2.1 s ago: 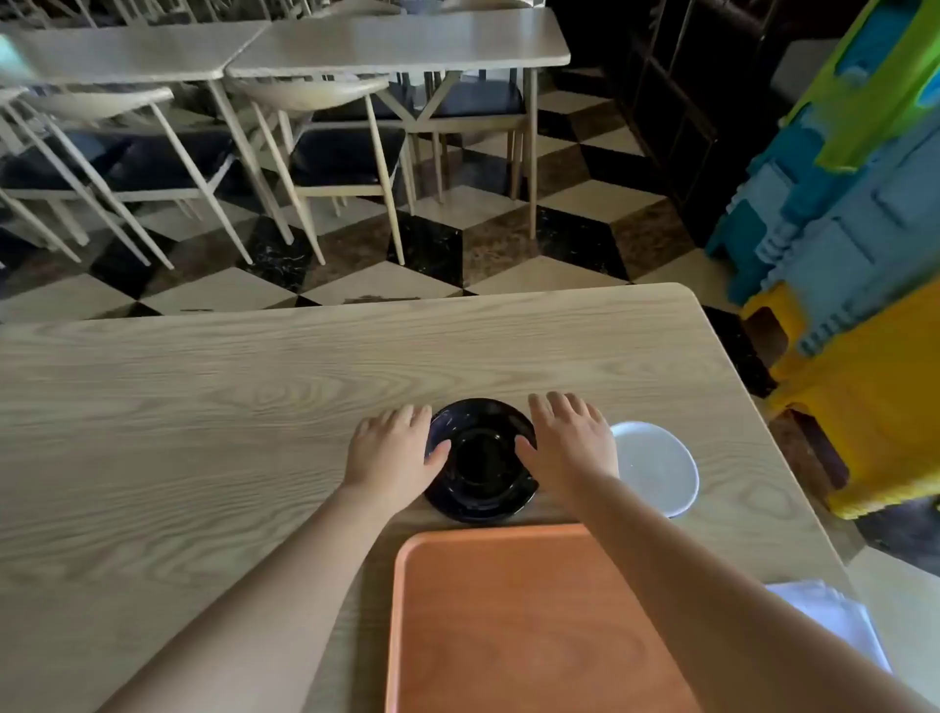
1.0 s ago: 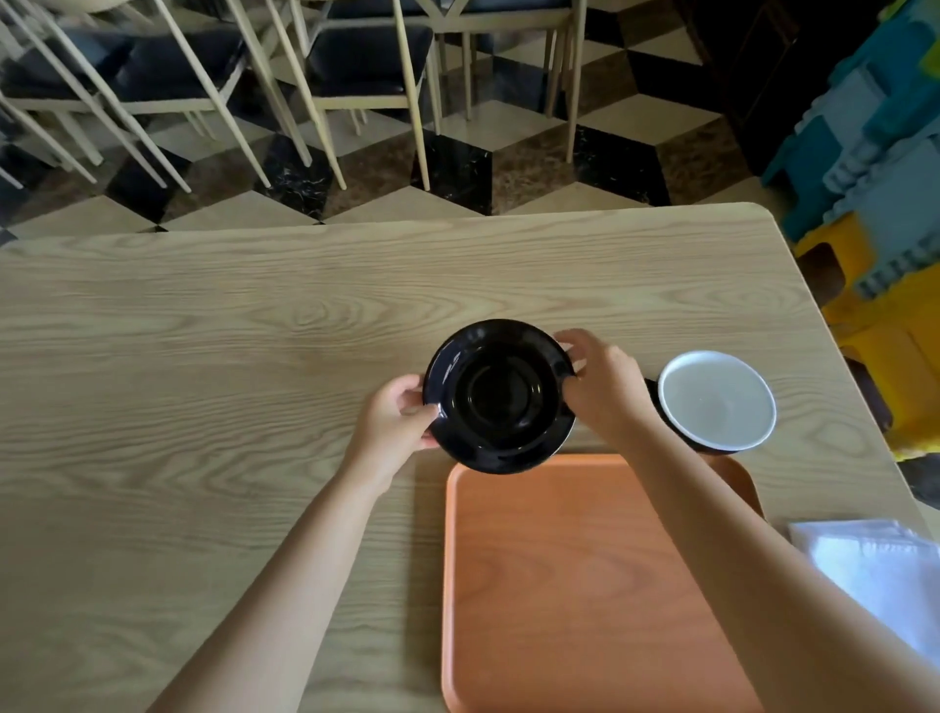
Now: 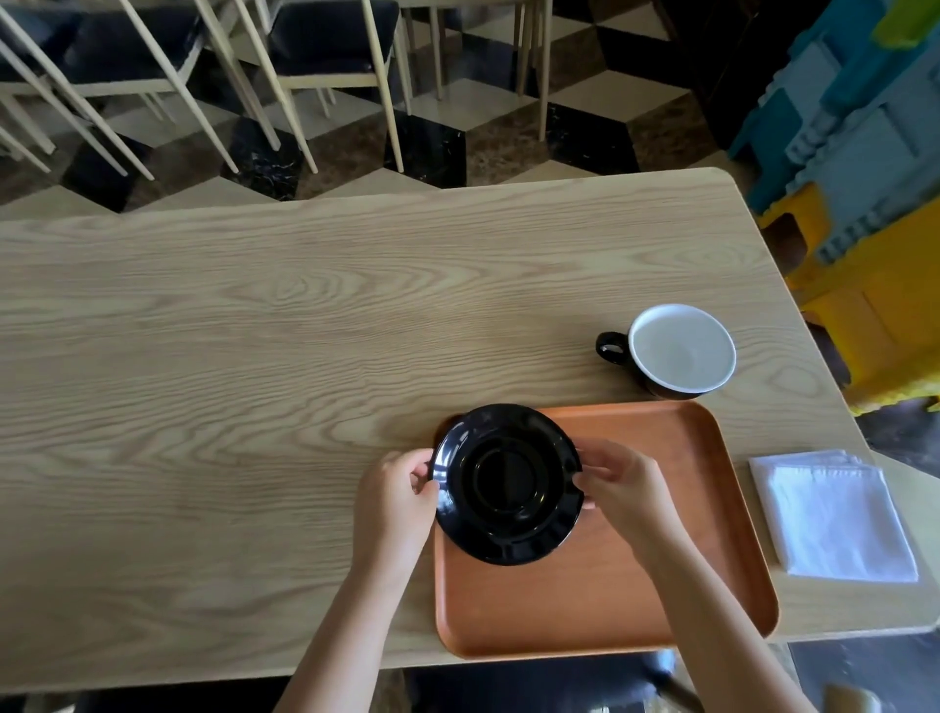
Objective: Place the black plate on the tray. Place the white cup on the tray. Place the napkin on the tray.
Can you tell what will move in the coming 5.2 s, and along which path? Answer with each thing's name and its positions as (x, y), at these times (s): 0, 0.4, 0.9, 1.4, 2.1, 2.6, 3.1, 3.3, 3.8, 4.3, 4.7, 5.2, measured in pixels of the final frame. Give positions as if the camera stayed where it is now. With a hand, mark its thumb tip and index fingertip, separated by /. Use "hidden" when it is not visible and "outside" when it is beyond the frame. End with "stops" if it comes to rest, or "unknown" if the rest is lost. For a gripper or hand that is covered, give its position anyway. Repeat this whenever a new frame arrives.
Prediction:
white cup with black exterior: (680, 351) (680, 351) (680, 351) (674, 351) (683, 406) (681, 426) (691, 427) stops
folded white napkin: (833, 517) (833, 517) (833, 517) (833, 517) (833, 517) (833, 517) (833, 517) (833, 517) (833, 517) (885, 536) (775, 563) (705, 563)
left hand: (431, 481)/(442, 452) (437, 486)/(434, 448) (516, 410)/(514, 388) (640, 385)/(637, 336) (647, 463)/(640, 419) (651, 484)/(639, 442) (696, 485)/(678, 432) (794, 572)/(807, 508) (820, 624)/(791, 540) (840, 575)/(813, 516) (706, 577)/(686, 539) (661, 610)/(657, 567)
right hand: (583, 486)/(557, 447) (582, 482)/(560, 445) (666, 423)/(662, 392) (683, 403)/(695, 339) (710, 477)/(707, 410) (713, 489)/(706, 414) (751, 483)/(744, 426) (806, 531)/(814, 467) (854, 549)/(880, 487) (922, 532)/outside (830, 567)/(825, 515) (750, 583)/(746, 500)

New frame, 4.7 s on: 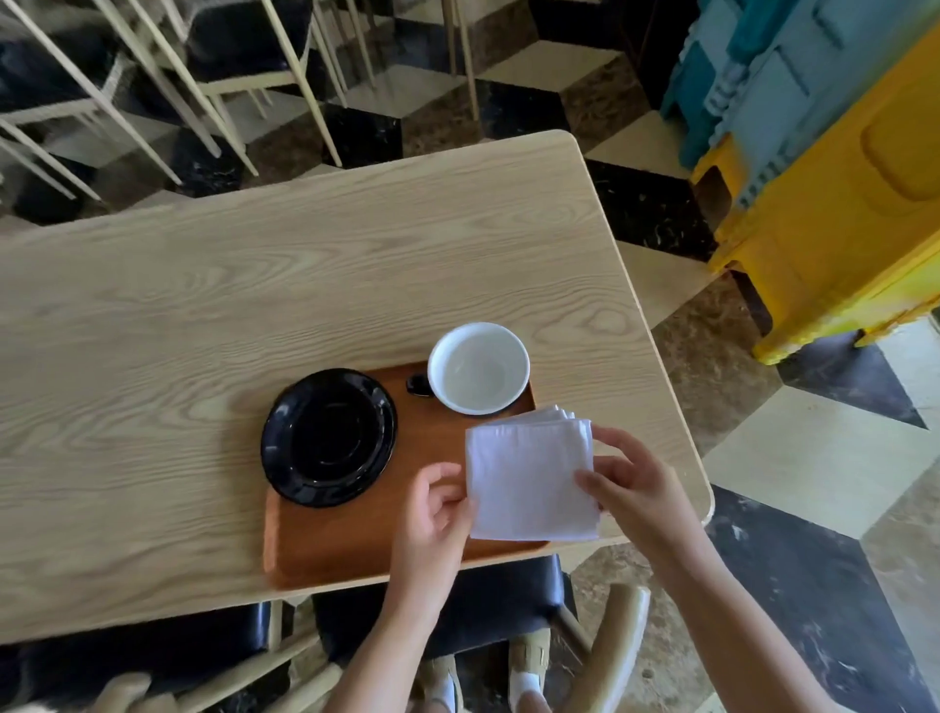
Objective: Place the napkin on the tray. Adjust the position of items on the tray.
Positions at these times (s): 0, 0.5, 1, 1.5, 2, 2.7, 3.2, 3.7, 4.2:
black plate: (329, 437) (329, 437) (329, 437) (329, 437) (330, 436) (332, 471) (324, 470) stops
folded white napkin: (532, 478) (489, 487) (486, 494) stops
left hand: (478, 497)/(463, 467) (458, 533)/(454, 496) (453, 542)/(467, 502) (454, 539)/(463, 495) (303, 533)/(311, 491) (291, 588)/(303, 531) (300, 531)/(307, 493) (432, 401)/(435, 381) (419, 411)/(422, 393)
right hand: (579, 476)/(575, 432) (529, 501)/(525, 428) (527, 515)/(507, 480) (502, 507)/(500, 480) (380, 490)/(377, 468) (378, 539)/(377, 509) (374, 522)/(373, 498) (515, 367)/(519, 324) (505, 380)/(499, 340)

